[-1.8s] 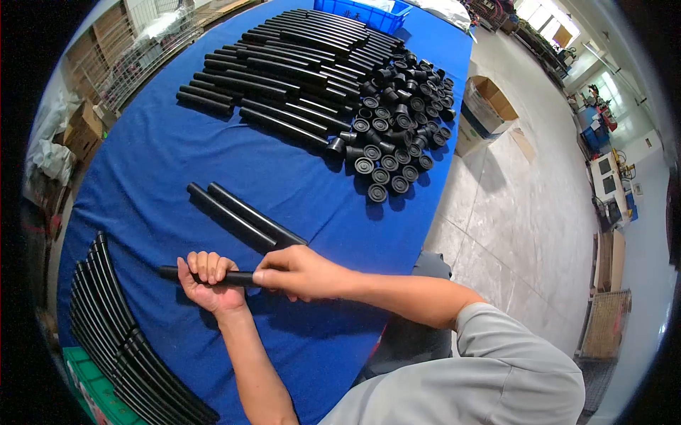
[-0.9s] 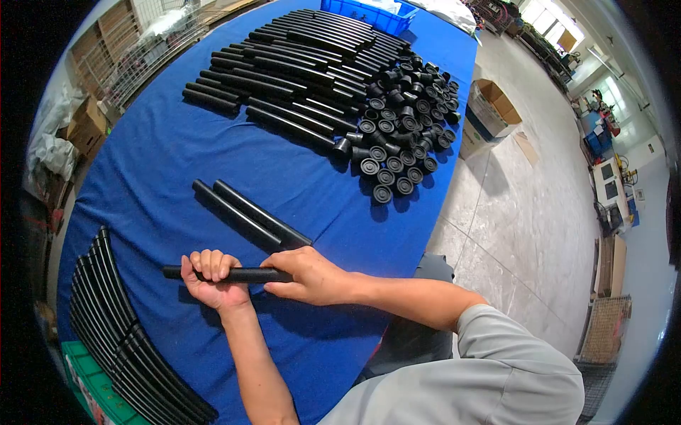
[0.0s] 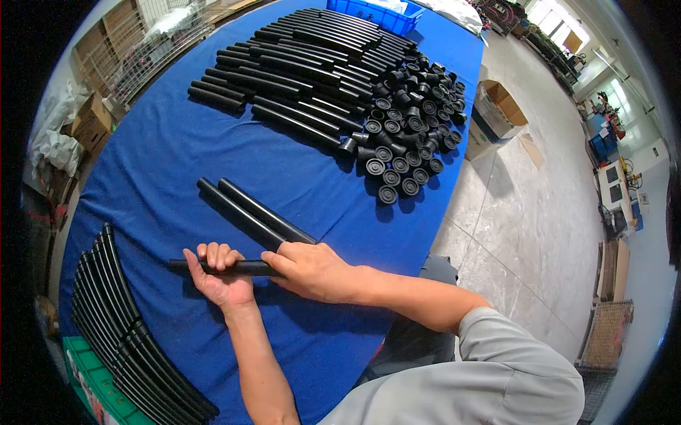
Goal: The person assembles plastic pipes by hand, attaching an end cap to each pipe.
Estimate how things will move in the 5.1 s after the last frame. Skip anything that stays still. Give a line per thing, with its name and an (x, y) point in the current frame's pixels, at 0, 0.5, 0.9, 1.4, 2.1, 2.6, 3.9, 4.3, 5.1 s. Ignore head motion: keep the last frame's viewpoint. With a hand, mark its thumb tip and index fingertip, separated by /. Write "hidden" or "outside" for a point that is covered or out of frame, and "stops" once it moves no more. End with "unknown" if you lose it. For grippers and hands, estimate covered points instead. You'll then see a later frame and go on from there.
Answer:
black plastic pipe with end cap: (235, 267) (234, 271) (233, 272) (236, 271) (236, 273) (236, 272) (233, 271) (214, 295) (182, 365)
left hand: (185, 248)/(202, 261) (190, 248)/(204, 268) (189, 249)/(203, 267) (192, 250)/(205, 266) (190, 251)/(203, 268) (187, 248)/(202, 260) (189, 250)/(201, 255) (174, 265)/(191, 249) (196, 361)/(183, 361)
right hand: (276, 282)/(272, 262) (274, 292)/(272, 277) (271, 289)/(266, 260) (275, 295)/(272, 268) (272, 291)/(274, 275) (279, 293)/(275, 276) (276, 288)/(277, 269) (277, 300)/(272, 279) (291, 302)/(265, 259)

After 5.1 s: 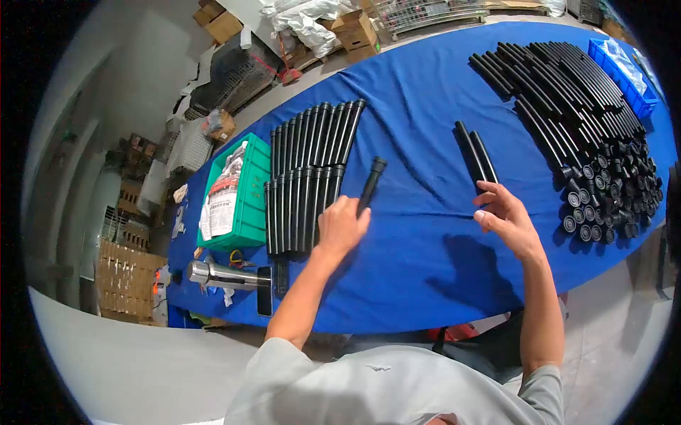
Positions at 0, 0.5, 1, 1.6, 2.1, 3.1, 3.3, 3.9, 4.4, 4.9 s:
black plastic pipe with end cap: (365, 198) (346, 196) (348, 208) stops
black plastic pipe: (471, 155) (471, 155) (471, 155) (471, 155) (471, 155) (471, 155) (471, 155) (477, 161) (459, 188) (465, 235)
black plastic pipe: (486, 163) (486, 163) (486, 163) (489, 151) (487, 158) (503, 167) (502, 164) (510, 161) stops
black round end cap: (566, 173) (566, 173) (566, 173) (566, 173) (566, 174) (478, 239) (482, 242) (482, 242) (482, 242) hidden
left hand: (368, 211)/(357, 204) (350, 203)/(337, 198) (378, 192)/(362, 182) (562, 181)/(560, 165) (562, 183)/(560, 164) (476, 248)/(476, 226) (486, 257)/(483, 222) (491, 166)/(477, 149) (467, 179)/(462, 181) (428, 247)/(422, 215)
right hand: (476, 216)/(479, 187) (472, 219)/(472, 193) (516, 185)/(513, 183) (490, 214)/(492, 211) (487, 225)/(484, 220) (509, 200)/(519, 193) (513, 192)/(515, 171) (525, 181)/(535, 163) (488, 210)/(483, 188) (473, 249)/(464, 236)

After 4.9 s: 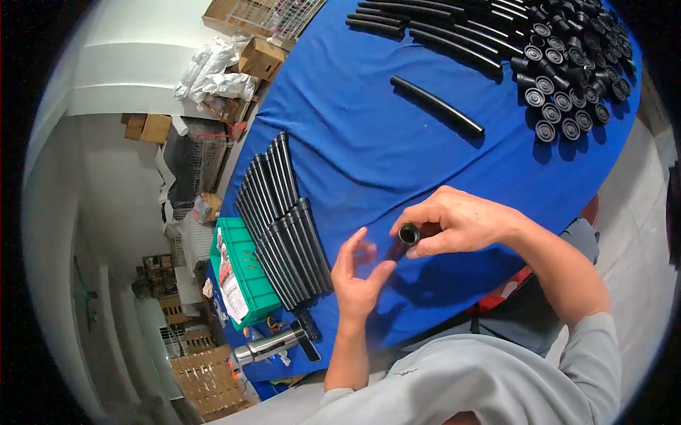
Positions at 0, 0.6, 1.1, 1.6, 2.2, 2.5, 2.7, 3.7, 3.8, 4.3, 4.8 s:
black plastic pipe: (405, 238) (406, 232) (410, 231) (388, 222) (417, 230) (408, 229) (407, 233) (405, 250) (405, 249) (395, 251) (404, 256)
left hand: (388, 258)/(364, 230) (399, 261)/(391, 238) (400, 257)/(393, 240) (395, 253)/(394, 239) (376, 250)/(393, 259) (402, 241)/(380, 227) (406, 254)/(391, 239) (402, 279)/(394, 260) (398, 278)/(397, 256) (382, 273)/(387, 256) (390, 280)/(392, 265)
right hand: (416, 254)/(406, 239) (416, 249)/(406, 233) (421, 253)/(411, 235) (415, 234)/(399, 207) (413, 252)/(403, 235) (411, 241)/(409, 227) (416, 251)/(400, 232) (417, 261)/(405, 247) (417, 261)/(404, 247) (400, 268)/(392, 261) (392, 278)/(396, 263)

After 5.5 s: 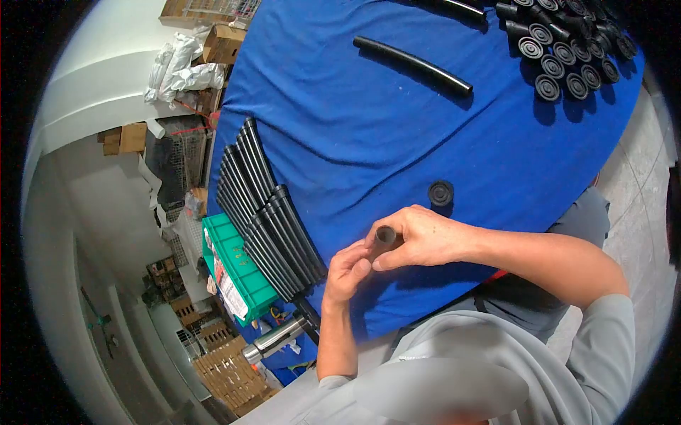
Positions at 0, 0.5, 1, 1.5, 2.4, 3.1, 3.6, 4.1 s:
black plastic pipe: (384, 239) (363, 218) (330, 159) (327, 139) (328, 139) (330, 143) (330, 145) (333, 148)
black round end cap: (441, 193) (441, 193) (441, 193) (429, 183) (407, 165) (404, 121) (399, 126) (399, 127)
left hand: (368, 265)/(375, 251) (354, 223)/(340, 210) (329, 157)/(342, 135) (329, 133)/(339, 123) (328, 134)/(339, 121) (357, 139)/(342, 126) (358, 136)/(348, 130) (359, 137)/(352, 133)
right hand: (379, 266)/(383, 258) (383, 218)/(391, 203) (390, 149)/(405, 132) (438, 204)/(433, 181) (410, 138)/(395, 166) (400, 133)/(398, 112) (393, 137)/(391, 116) (393, 138)/(390, 118)

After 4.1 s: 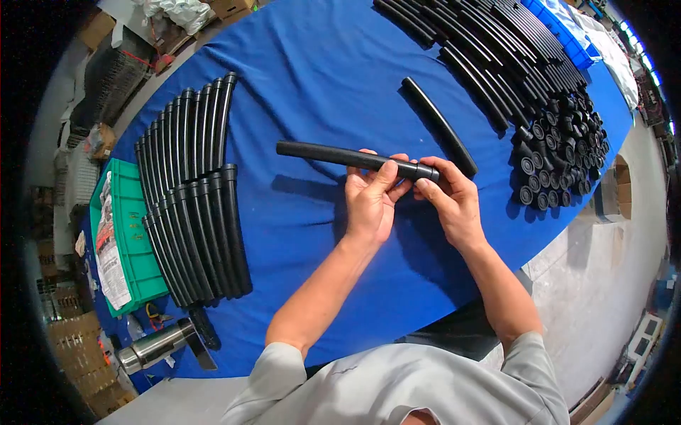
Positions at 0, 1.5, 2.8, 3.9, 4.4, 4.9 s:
black plastic pipe: (351, 158) (372, 163) (378, 166) (381, 165) (384, 167) (378, 168)
left hand: (388, 164)/(378, 156) (364, 150)/(368, 150) (367, 159)/(371, 149) (366, 160)/(371, 148) (360, 153)/(369, 142) (353, 147)/(363, 144)
right hand: (422, 181)/(420, 163) (408, 193)/(415, 175) (412, 195)/(408, 187) (418, 194)/(422, 182) (419, 197)/(423, 182) (408, 212)/(420, 190)

